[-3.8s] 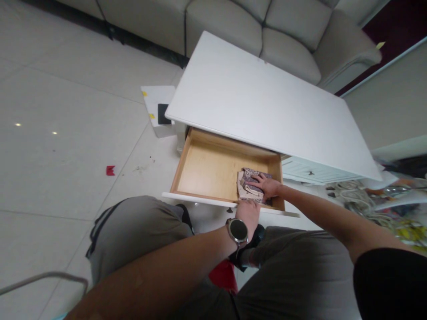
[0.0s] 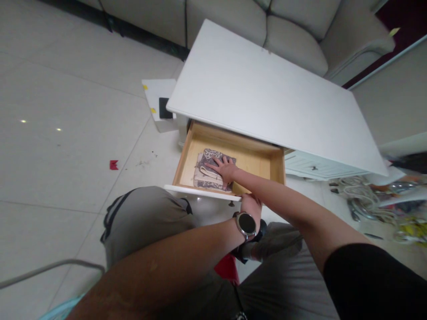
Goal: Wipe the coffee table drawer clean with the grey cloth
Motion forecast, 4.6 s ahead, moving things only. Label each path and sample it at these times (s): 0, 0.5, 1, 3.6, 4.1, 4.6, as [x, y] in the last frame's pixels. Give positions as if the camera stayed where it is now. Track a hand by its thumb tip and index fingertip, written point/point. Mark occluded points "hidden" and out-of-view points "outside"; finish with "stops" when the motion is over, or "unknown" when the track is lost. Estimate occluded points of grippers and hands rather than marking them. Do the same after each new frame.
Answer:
grey patterned cloth: [213, 171] [201, 166] [215, 156] [203, 154] [238, 163] [255, 174]
right hand: [225, 189]/[205, 163] [209, 178]/[192, 155] [226, 170]/[210, 147] [211, 170]/[196, 144] [249, 178]/[234, 153] [266, 189]/[250, 166]

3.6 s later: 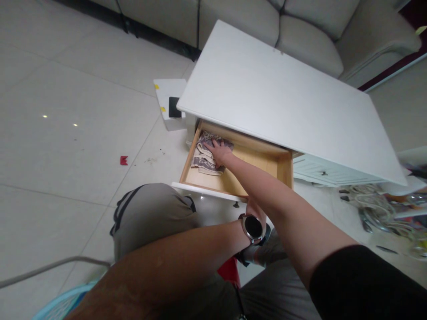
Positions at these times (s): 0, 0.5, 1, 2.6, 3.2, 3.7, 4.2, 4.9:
grey patterned cloth: [209, 154] [244, 164] [261, 176] [214, 155] [262, 170] [262, 164] [305, 167] [264, 181]
right hand: [217, 170]/[204, 143] [255, 180]/[240, 154] [272, 192]/[256, 168] [224, 170]/[211, 144] [264, 186]/[260, 160] [262, 170]/[259, 162] [314, 170]/[306, 162] [263, 187]/[260, 173]

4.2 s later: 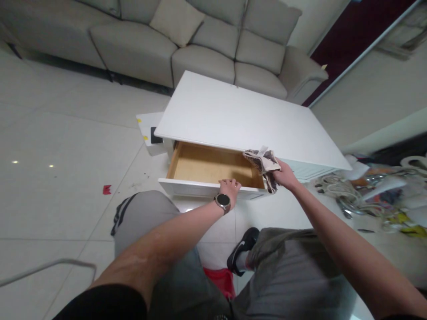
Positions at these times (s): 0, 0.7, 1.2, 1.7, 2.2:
grey patterned cloth: [264, 165] [237, 184] [192, 179] [222, 184] [251, 179]
left hand: [233, 189]/[237, 184] [163, 181]/[168, 175] [154, 179]/[164, 177] [166, 178]/[168, 177] [175, 176]/[171, 173]
right hand: [270, 167]/[264, 162] [237, 188]/[233, 177] [182, 177]/[181, 171] [223, 191]/[218, 176] [254, 185]/[253, 177]

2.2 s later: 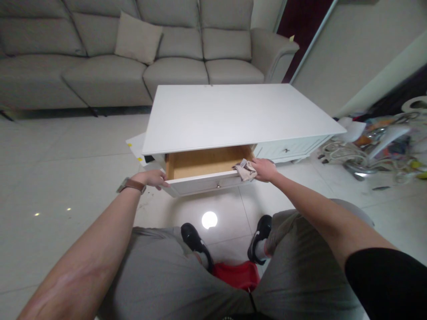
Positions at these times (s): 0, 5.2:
left hand: [171, 187]/[167, 185] [178, 167]/[175, 171]

